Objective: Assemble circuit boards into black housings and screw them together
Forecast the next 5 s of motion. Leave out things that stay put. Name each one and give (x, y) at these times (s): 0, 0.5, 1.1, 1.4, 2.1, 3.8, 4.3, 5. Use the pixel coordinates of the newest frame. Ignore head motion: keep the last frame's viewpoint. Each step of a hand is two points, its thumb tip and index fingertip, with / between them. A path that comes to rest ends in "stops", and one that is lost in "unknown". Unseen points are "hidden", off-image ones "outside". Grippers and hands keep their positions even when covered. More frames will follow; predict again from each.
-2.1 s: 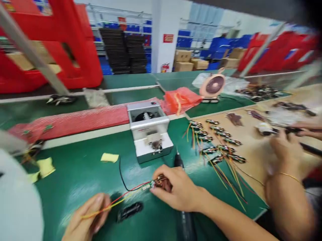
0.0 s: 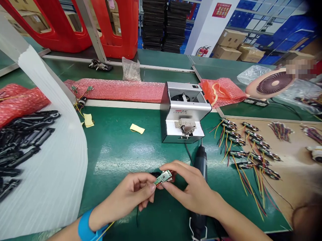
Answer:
green circuit board with red and yellow wires: (164, 177) (165, 179) (163, 177) (162, 181) (159, 186) hidden hidden (161, 171)
left hand: (160, 185)/(159, 192) (159, 186)/(161, 184) (152, 179)/(156, 174) (148, 182)/(154, 180) (145, 184)/(154, 184) unknown
right hand: (165, 184)/(161, 171) (167, 179)/(166, 174) (168, 181)/(163, 175) (171, 180)/(167, 180) (168, 184)/(166, 183) unknown

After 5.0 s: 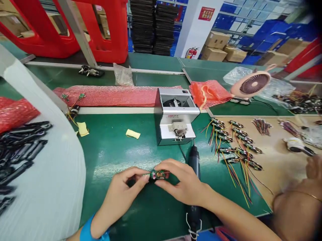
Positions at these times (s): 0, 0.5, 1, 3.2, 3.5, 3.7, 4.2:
green circuit board with red and yellow wires: (159, 175) (154, 176) (153, 179) hidden (160, 195) (155, 197) (154, 200)
left hand: (149, 175)/(151, 176) (147, 180)/(150, 180) (142, 182)/(149, 179) unknown

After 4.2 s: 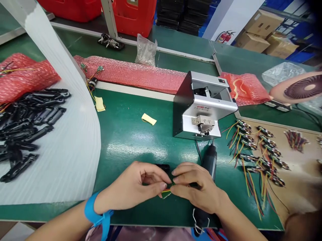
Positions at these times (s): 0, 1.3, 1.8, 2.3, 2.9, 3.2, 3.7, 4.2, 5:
green circuit board with red and yellow wires: (168, 190) (169, 172) (170, 176) (164, 175) (158, 170) (159, 169) (158, 169) (158, 169) (154, 168)
left hand: (167, 185)/(171, 186) (158, 173)/(161, 173) (169, 175)/(156, 179) (160, 177)/(154, 182) (147, 174)/(142, 182) (148, 174)/(144, 182) stops
right hand: (174, 190)/(176, 185) (180, 171)/(170, 168) (171, 180)/(166, 173) (171, 179)/(165, 177) (163, 174)/(158, 171) (163, 171)/(160, 168) (162, 171)/(159, 168) stops

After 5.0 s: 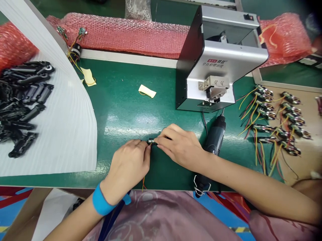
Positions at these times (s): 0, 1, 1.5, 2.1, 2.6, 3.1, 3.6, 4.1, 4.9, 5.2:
green circuit board with red and yellow wires: (153, 141) (152, 141) (151, 141) (153, 143) (153, 143) (155, 145) (156, 148) (152, 147) (153, 144) (153, 143)
left hand: (147, 147)/(145, 154) (147, 144)/(152, 137) (146, 143)/(151, 137) (149, 148)/(148, 149) (147, 145)/(149, 149) (149, 150)/(150, 156) (152, 151)/(152, 157) (153, 152)/(152, 159) (154, 147)/(153, 158) (153, 146)/(153, 156)
right hand: (161, 143)/(157, 142) (158, 142)/(155, 140) (159, 142)/(156, 141) (159, 144)/(156, 142) (157, 146)/(156, 142) (159, 149)/(156, 143) (160, 153)/(156, 148) (160, 151)/(155, 147) (157, 146)/(155, 143) (158, 145)/(154, 142)

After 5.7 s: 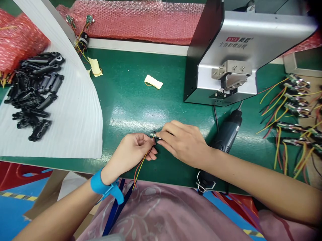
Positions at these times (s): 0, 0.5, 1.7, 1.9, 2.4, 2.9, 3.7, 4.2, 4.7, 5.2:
right hand: (161, 139)/(158, 135) (161, 138)/(161, 137) (167, 136)/(166, 141) (171, 136)/(165, 140) (166, 137)/(167, 140) (174, 137)/(166, 138) (166, 135)/(168, 140) (163, 136)/(167, 138) (164, 136)/(163, 133) (162, 137)/(160, 134)

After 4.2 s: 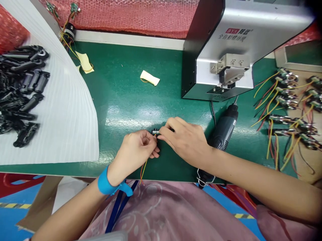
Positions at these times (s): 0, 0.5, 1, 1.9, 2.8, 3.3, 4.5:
green circuit board with red and yellow wires: (157, 133) (157, 132) (156, 132) (162, 123) (159, 122) (167, 118) (164, 121)
black plastic housing: (157, 131) (157, 130) (155, 130) (162, 120) (161, 120) (165, 119) (163, 121)
left hand: (157, 139)/(157, 147) (157, 137)/(156, 144) (156, 136)/(155, 144) (164, 126)/(169, 115) (164, 122)/(168, 117) (160, 118)/(164, 112) (162, 119)/(165, 115)
right hand: (162, 134)/(166, 136) (163, 134)/(162, 131) (161, 135)/(159, 132) (167, 127)/(164, 124) (168, 124)/(164, 125) (170, 123)/(168, 113) (173, 123)/(168, 118)

